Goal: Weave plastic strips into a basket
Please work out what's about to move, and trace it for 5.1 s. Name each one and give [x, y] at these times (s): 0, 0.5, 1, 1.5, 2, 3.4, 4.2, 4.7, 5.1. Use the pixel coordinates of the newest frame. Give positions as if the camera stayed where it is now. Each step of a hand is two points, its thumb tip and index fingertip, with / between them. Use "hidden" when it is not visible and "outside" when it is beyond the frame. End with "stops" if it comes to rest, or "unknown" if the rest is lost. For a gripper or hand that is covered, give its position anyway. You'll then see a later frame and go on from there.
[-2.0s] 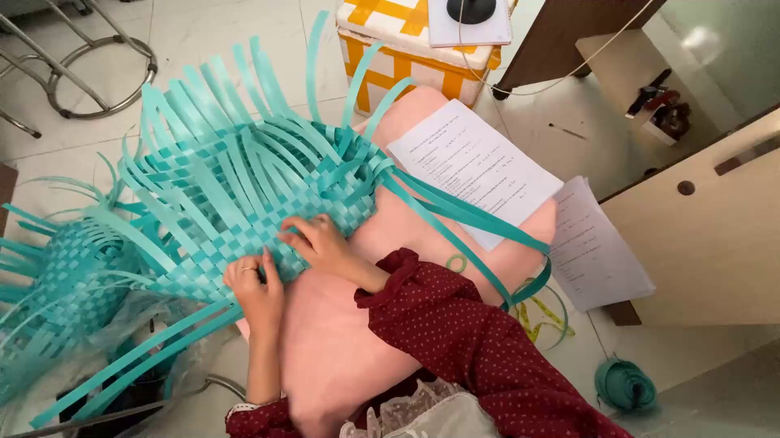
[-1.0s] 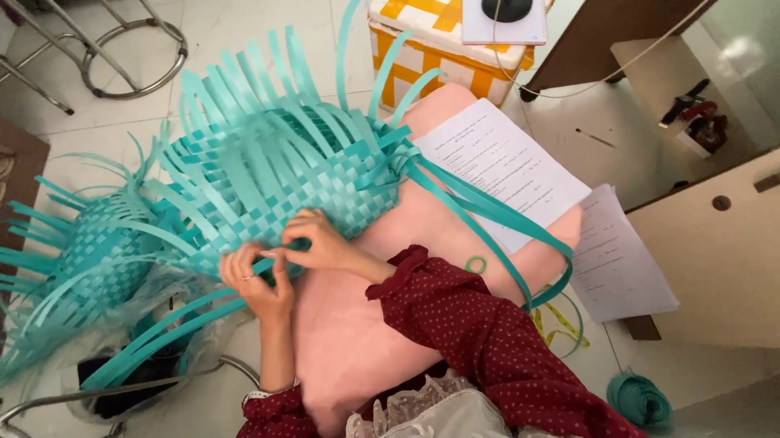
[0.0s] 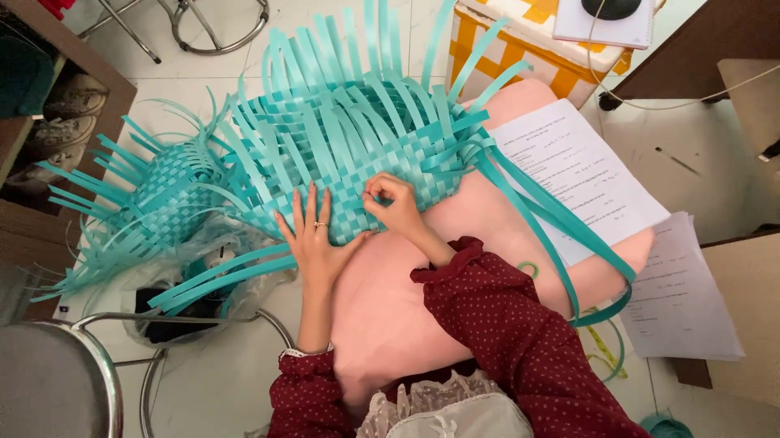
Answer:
left hand: [370, 230]/[330, 188] [370, 230]/[330, 189] [370, 228]/[330, 189] [369, 228]/[331, 189] [366, 228]/[330, 189] [337, 213]/[334, 206] [343, 211]/[338, 213] stops
right hand: [365, 195]/[375, 200] [357, 200]/[369, 207] [362, 199]/[374, 206] [351, 204]/[365, 209] [356, 196]/[366, 212] [355, 205]/[356, 198] [358, 205]/[361, 204] [355, 204]/[360, 195] [370, 182]/[370, 181]

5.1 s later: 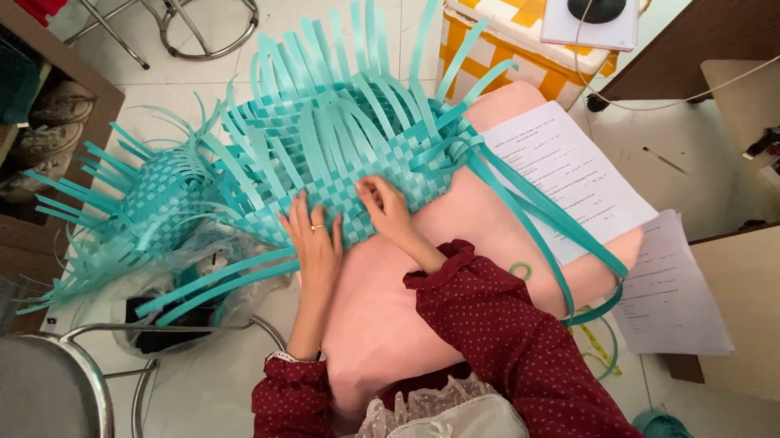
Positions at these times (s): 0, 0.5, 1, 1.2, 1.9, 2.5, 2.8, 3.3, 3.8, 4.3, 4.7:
left hand: [338, 215]/[328, 218] [344, 210]/[331, 216] [340, 219]/[330, 228] [317, 229]/[307, 236] [304, 215]/[301, 233] [344, 245]/[320, 193] stops
right hand: [360, 186]/[359, 185] [364, 185]/[363, 186] [369, 182]/[367, 182] [368, 182]/[368, 182] [312, 230]/[324, 218] [330, 202]/[341, 186] [336, 209]/[336, 201] [334, 213]/[333, 211] [328, 208]/[332, 207] [338, 199]/[347, 207] [330, 206]/[342, 214]

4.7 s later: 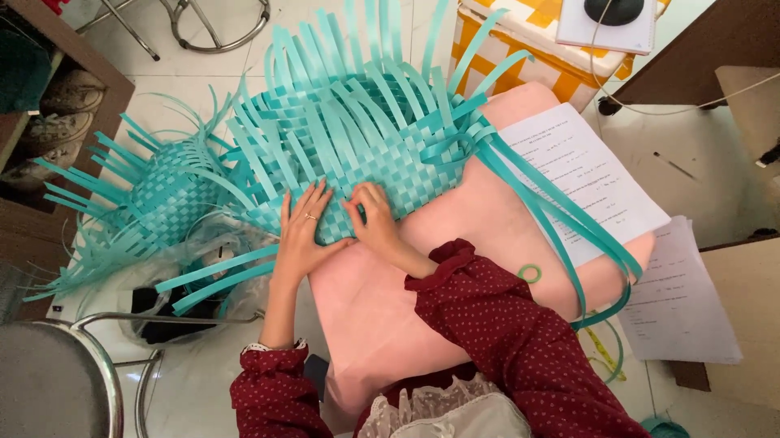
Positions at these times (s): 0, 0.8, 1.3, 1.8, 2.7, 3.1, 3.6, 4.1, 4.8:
left hand: [356, 243]/[335, 192] [341, 217]/[332, 223] [337, 227]/[320, 226] [342, 225]/[320, 221] [338, 225]/[335, 220] [323, 226]/[315, 222] [293, 225]/[284, 231] [303, 227]/[277, 196] [339, 251]/[296, 178]
right hand: [343, 202]/[354, 211] [353, 194]/[345, 198] [346, 198]/[350, 203] [344, 198]/[353, 210] [346, 196]/[355, 209] [357, 191]/[354, 196] [332, 207]/[333, 194] [299, 233]/[316, 221] [320, 214]/[317, 203]

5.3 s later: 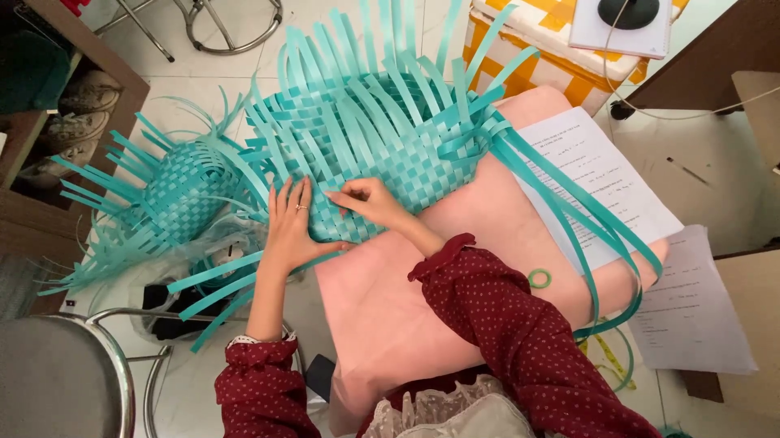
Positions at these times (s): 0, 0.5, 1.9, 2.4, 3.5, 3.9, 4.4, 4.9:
right hand: [330, 195]/[337, 210] [344, 206]/[358, 209] [339, 205]/[336, 187] [339, 210]/[342, 203] [351, 204]/[358, 215] [352, 212]/[357, 213] [339, 203]/[342, 193] [331, 218]/[337, 170]

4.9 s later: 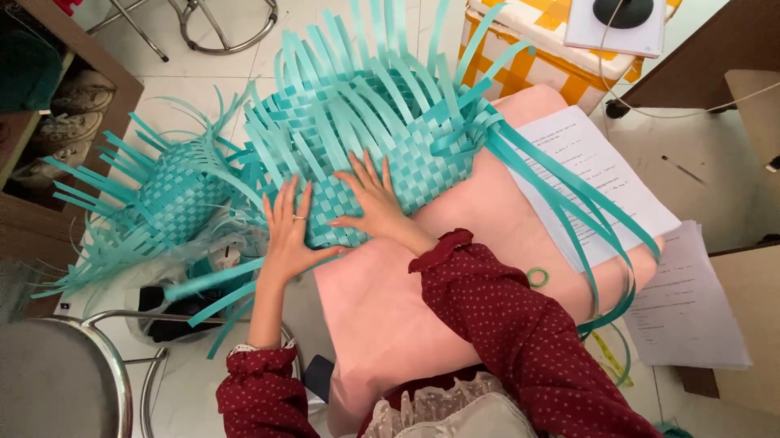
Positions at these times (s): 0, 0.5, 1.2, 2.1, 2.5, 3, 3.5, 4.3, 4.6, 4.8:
large teal woven basket: [358, 153] [357, 157] [361, 158] [363, 156] [372, 160] [393, 204] [388, 205] stops
left hand: [350, 251]/[311, 181] [325, 234]/[321, 242] [283, 237]/[291, 252] [301, 236]/[300, 242] [299, 236]/[301, 247] [328, 236]/[334, 242] [367, 298]/[337, 204] unknown
right hand: [328, 222]/[333, 173] [331, 238]/[339, 168] [333, 229]/[336, 174] [361, 216]/[356, 209] [317, 235]/[310, 228] [331, 250]/[347, 247] [359, 247]/[367, 247] stops

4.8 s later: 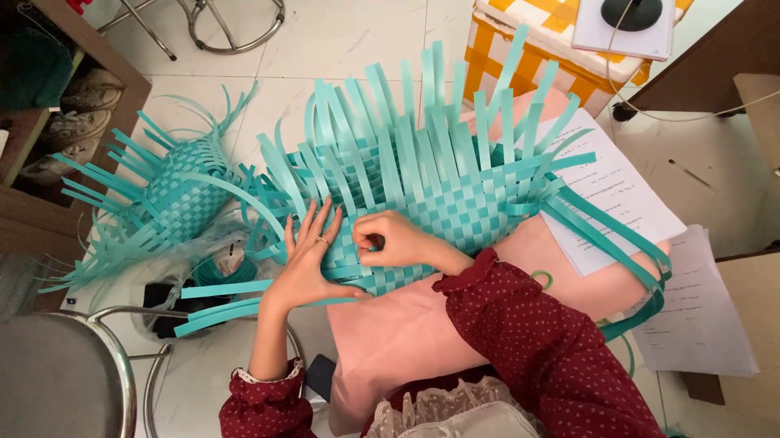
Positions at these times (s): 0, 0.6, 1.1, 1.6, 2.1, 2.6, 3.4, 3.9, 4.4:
large teal woven basket: [392, 207] [393, 207] [394, 207] [398, 206] [397, 206] [395, 206] [396, 209] [393, 209] [404, 219]
left hand: [369, 299]/[344, 208] [369, 297]/[344, 207] [369, 301]/[344, 208] [368, 307]/[343, 215] [369, 309]/[341, 217] [368, 310]/[341, 219] [359, 272]/[334, 210] [357, 273]/[331, 215] [374, 285]/[326, 237]
right hand: [362, 250]/[376, 248] [353, 254]/[366, 253] [346, 255]/[349, 242] [353, 267]/[364, 264] [348, 277]/[362, 267] [348, 276]/[352, 257] [547, 226]/[555, 203] [538, 255]/[531, 238] [528, 295]/[516, 292]

